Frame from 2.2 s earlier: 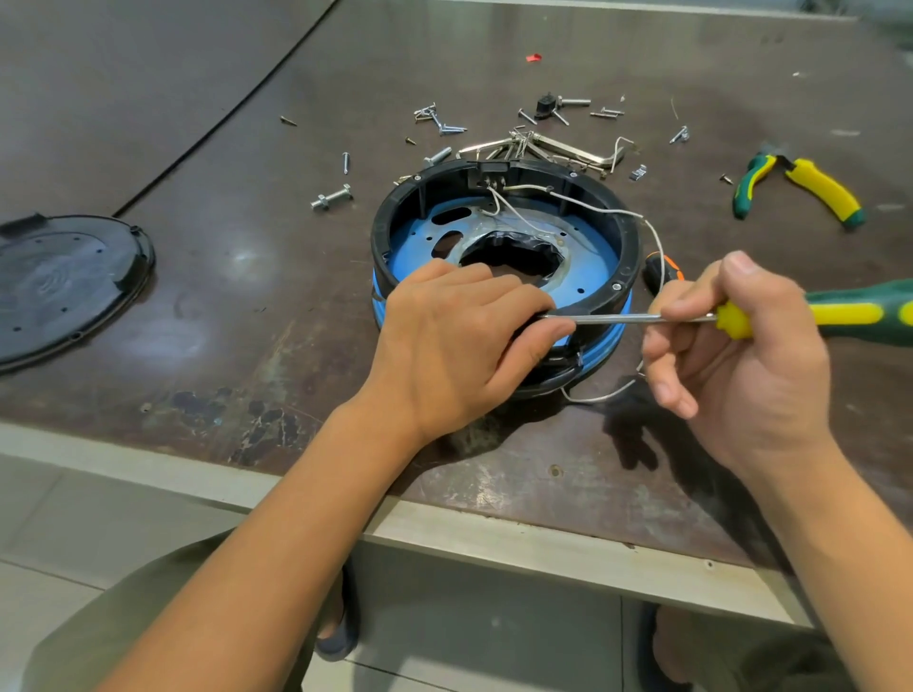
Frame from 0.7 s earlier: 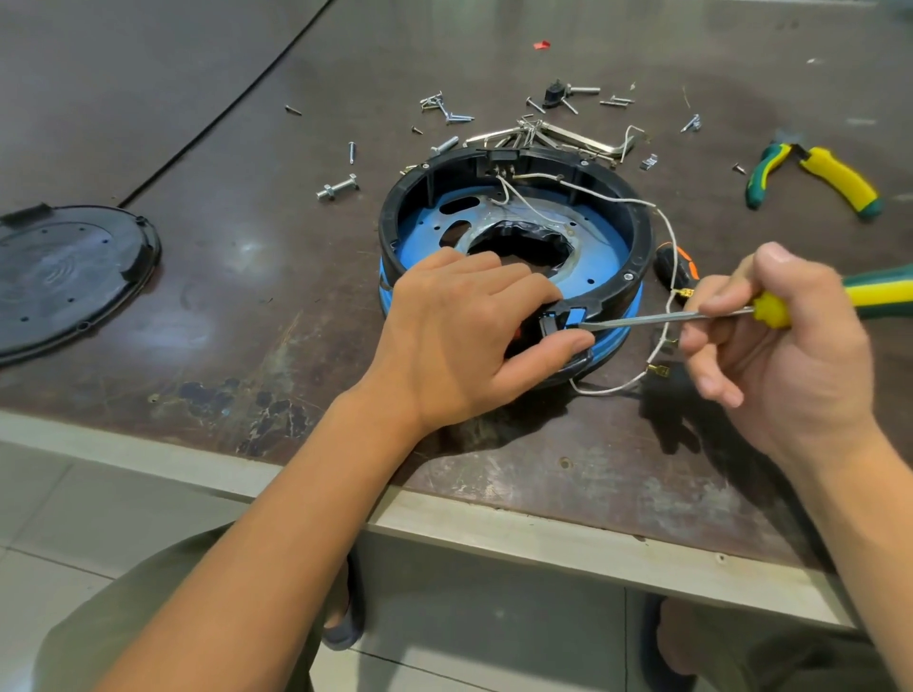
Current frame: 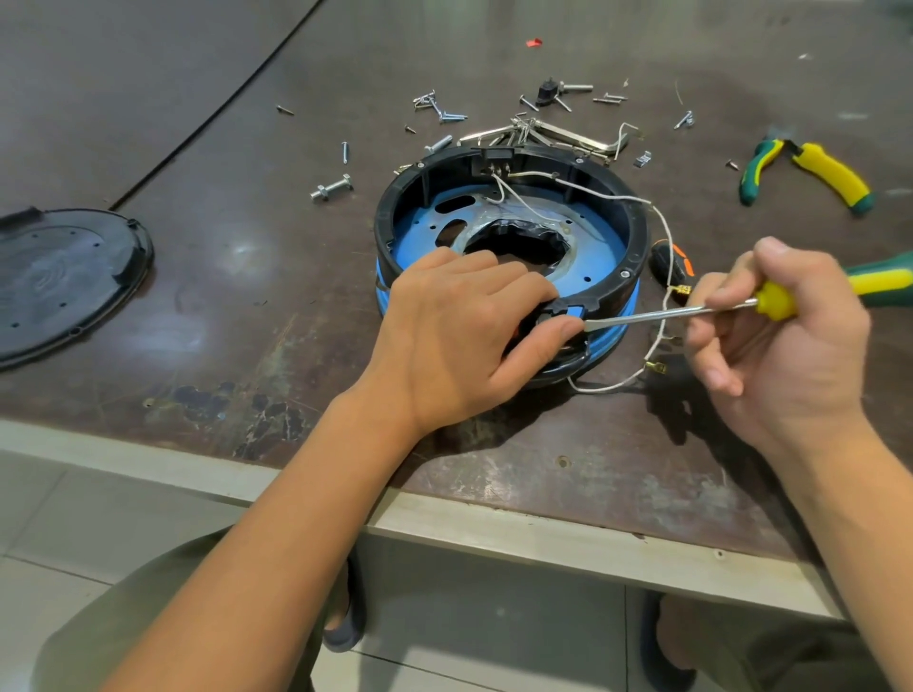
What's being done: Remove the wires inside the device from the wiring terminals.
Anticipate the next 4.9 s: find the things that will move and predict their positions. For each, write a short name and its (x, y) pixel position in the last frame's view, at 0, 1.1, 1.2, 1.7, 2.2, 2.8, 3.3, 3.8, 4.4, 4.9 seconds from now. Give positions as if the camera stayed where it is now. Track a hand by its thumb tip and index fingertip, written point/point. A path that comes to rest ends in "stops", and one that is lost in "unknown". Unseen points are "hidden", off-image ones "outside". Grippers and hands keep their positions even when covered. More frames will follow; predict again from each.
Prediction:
green and yellow flathead screwdriver: (782, 298) (797, 284) (775, 285) (842, 272) (647, 387) (865, 318) (823, 307) (746, 330) (745, 313) (750, 343)
small black and red rocker switch: (547, 324) (547, 324) (547, 324) (547, 324) (558, 322) (756, 262) hidden hidden hidden hidden
left hand: (569, 304)/(537, 304) (567, 293)/(535, 310) (567, 292)/(535, 309) (585, 317)/(528, 318) (575, 335)/(538, 309) (543, 331)/(524, 279) (553, 325)/(525, 282) (546, 317)/(527, 284) (557, 319)/(529, 289) (550, 300)/(534, 285)
right hand: (755, 245)/(731, 302) (714, 241)/(690, 303) (698, 245)/(680, 312) (871, 219)/(784, 258) (544, 345)/(591, 346) (770, 256)/(801, 261) (844, 226)/(745, 285) (720, 297)/(677, 321) (706, 271)/(683, 317) (676, 262)/(639, 332)

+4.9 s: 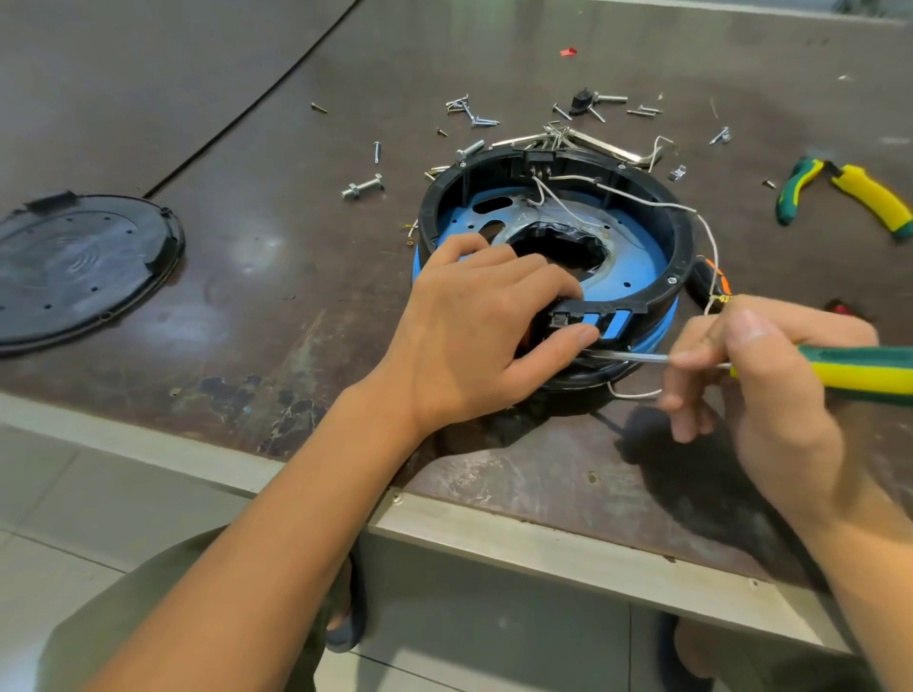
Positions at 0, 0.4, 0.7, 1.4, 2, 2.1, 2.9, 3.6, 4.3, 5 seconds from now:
green and yellow flathead screwdriver: (813, 371) (761, 369) (753, 321) (779, 315) (777, 340) (773, 330) (763, 315) (765, 325) (742, 316) (779, 314)
left hand: (590, 313)/(571, 296) (590, 311)/(570, 299) (591, 308)/(569, 302) (588, 303)/(567, 304) (590, 302)/(569, 303) (588, 300)/(567, 304) (588, 293)/(567, 304) stops
right hand: (735, 282)/(690, 352) (743, 300)/(697, 353) (720, 264)/(695, 322) (722, 263)/(690, 324) (760, 273)/(715, 331) (753, 259)/(715, 323) (732, 260)/(709, 314) (748, 252)/(710, 323) (707, 260)/(683, 318) (765, 250)/(729, 308)

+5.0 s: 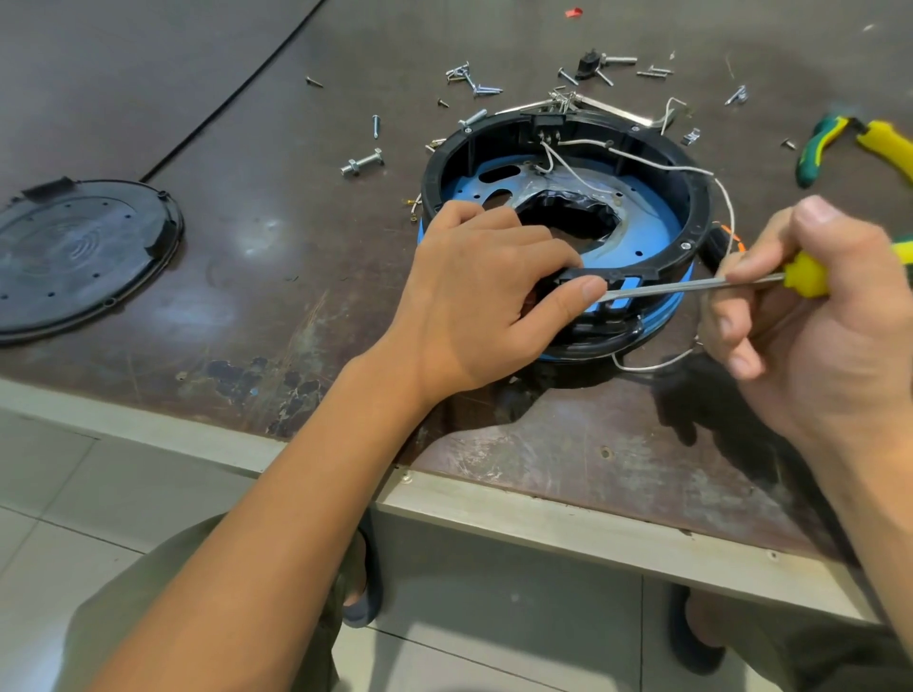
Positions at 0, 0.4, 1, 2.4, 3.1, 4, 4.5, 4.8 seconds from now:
green and yellow flathead screwdriver: (806, 274) (781, 272) (798, 263) (776, 270) (787, 266) (793, 254) (821, 253) (895, 275)
left hand: (597, 260)/(575, 277) (599, 264)/(576, 277) (601, 268)/(580, 276) (595, 262)/(576, 278) (592, 265)/(574, 281) (599, 276)/(573, 280) (604, 294)/(562, 290) (624, 310)/(566, 287)
right hand: (791, 206)/(753, 268) (745, 225)/(734, 267) (780, 195)/(751, 263) (720, 222)/(702, 282) (731, 223)/(718, 277) (754, 203)/(750, 254) (801, 178)/(763, 248) (785, 147)/(759, 199)

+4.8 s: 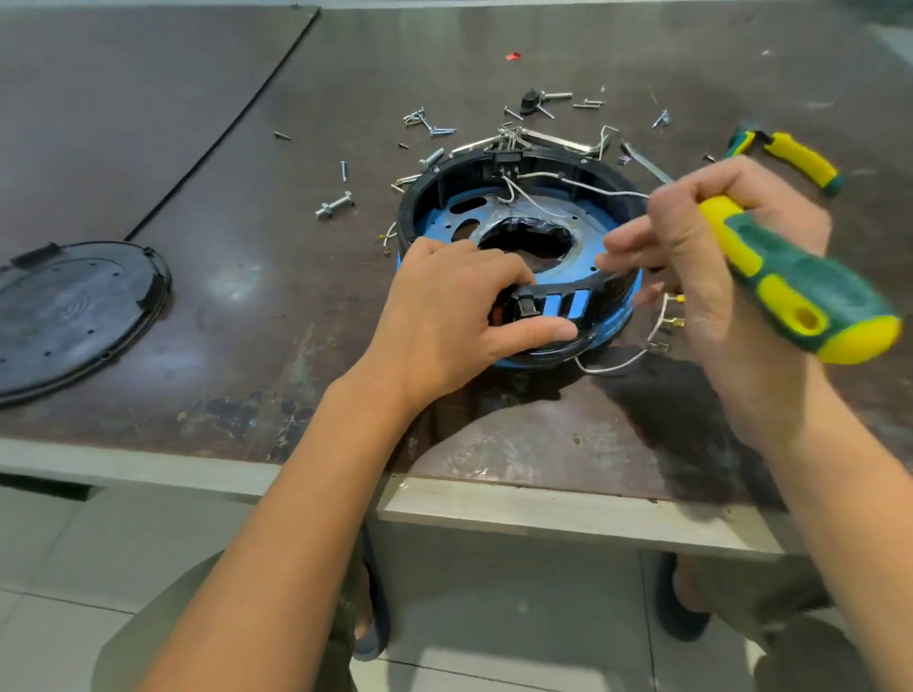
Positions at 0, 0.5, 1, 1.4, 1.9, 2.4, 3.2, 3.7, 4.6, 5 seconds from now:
green and yellow flathead screwdriver: (770, 264) (649, 348) (753, 322) outside (819, 299) (809, 304) (792, 215) (783, 237) (757, 260) (745, 248)
round black and blue device housing: (521, 254) (525, 260) (521, 249) (524, 241) (527, 242) (532, 242) stops
small black rocker switch with metal contacts: (526, 307) (581, 308) (662, 277) hidden hidden hidden (847, 315) stops
left hand: (575, 314)/(528, 299) (567, 331)/(579, 247) (569, 313)/(551, 245) (572, 287)/(560, 265) (565, 293)/(559, 268) (560, 294)/(555, 248) (564, 290)/(569, 268) stops
right hand: (675, 174)/(665, 214) (563, 318)/(618, 306) (663, 281)/(697, 279) (843, 201)/(852, 224) (729, 264)/(692, 286) (715, 272)/(676, 283) (694, 199)/(673, 250) (692, 205)/(667, 265) (703, 220)/(667, 274) (709, 204)/(685, 252)

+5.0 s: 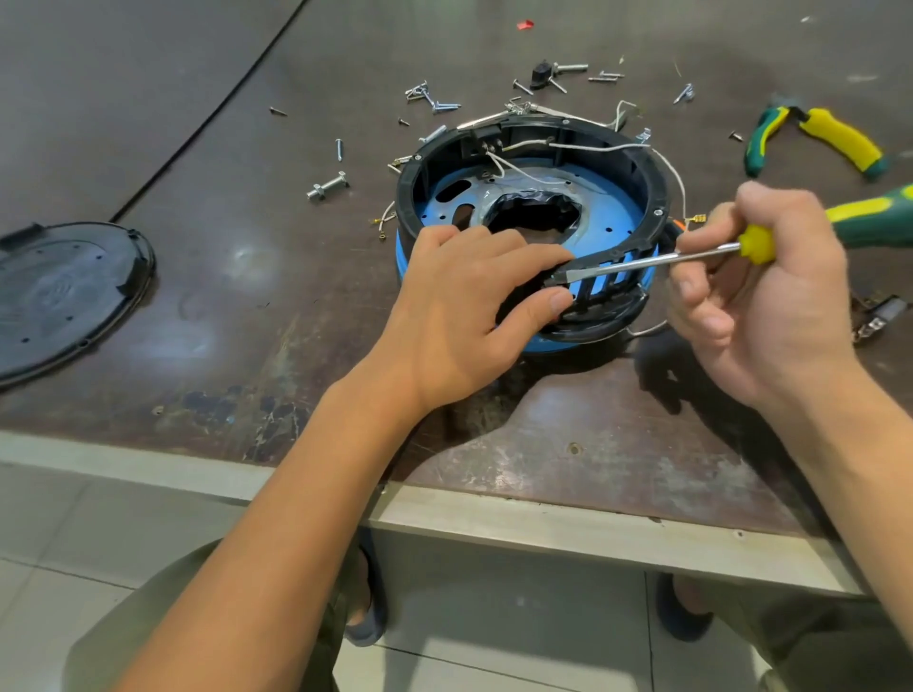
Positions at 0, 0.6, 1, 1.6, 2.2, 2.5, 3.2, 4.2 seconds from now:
green and yellow flathead screwdriver: (770, 240) (784, 272) (692, 340) (860, 294) (674, 371) (673, 352) (730, 343) outside
round black and blue device housing: (532, 233) (534, 231) (537, 227) (546, 228) (505, 239) (502, 244) (517, 258) (523, 264)
small black rocker switch with prongs: (558, 280) (558, 280) (594, 284) (746, 258) (806, 282) (806, 282) (806, 282) hidden
left hand: (564, 276)/(567, 253) (584, 296)/(566, 258) (592, 314)/(580, 258) (548, 318)/(531, 235) (603, 344)/(580, 266) (455, 323)/(447, 277) (469, 321)/(451, 265) (598, 312)/(572, 287)
right hand: (732, 188)/(700, 244) (729, 202)/(687, 204) (598, 276)/(637, 285) (771, 241)/(807, 248) (601, 308)/(648, 315) (602, 292)/(641, 295) (630, 274)/(658, 290) (826, 235)/(768, 195)

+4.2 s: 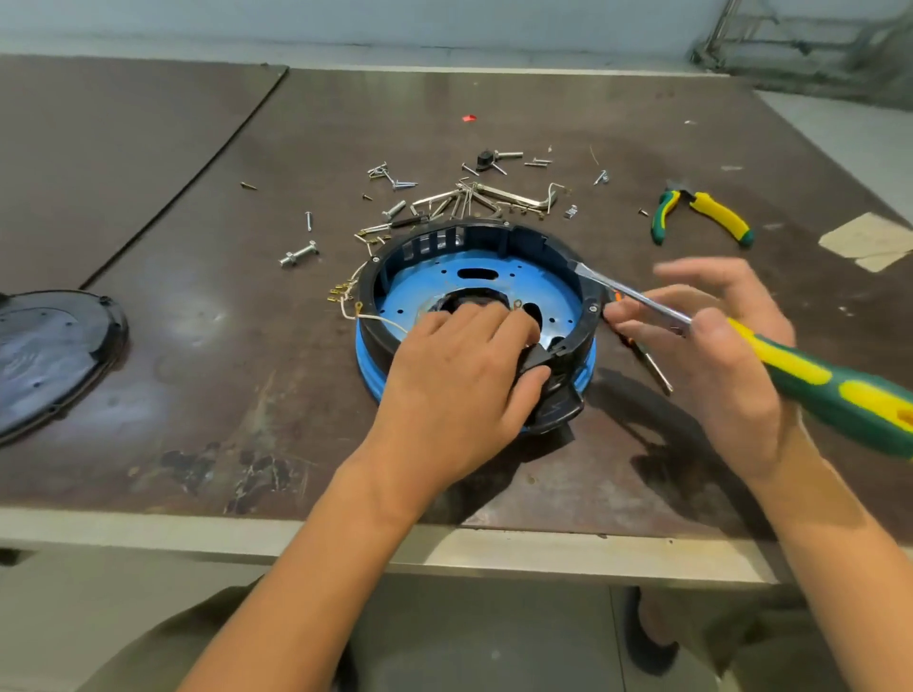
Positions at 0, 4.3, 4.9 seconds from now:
green and yellow flathead screwdriver: (778, 364) hidden (647, 452)
round black and blue device housing: (479, 324) (459, 315) (459, 315)
left hand: (542, 362)/(521, 341) (528, 347)/(528, 289) (530, 363)/(524, 281)

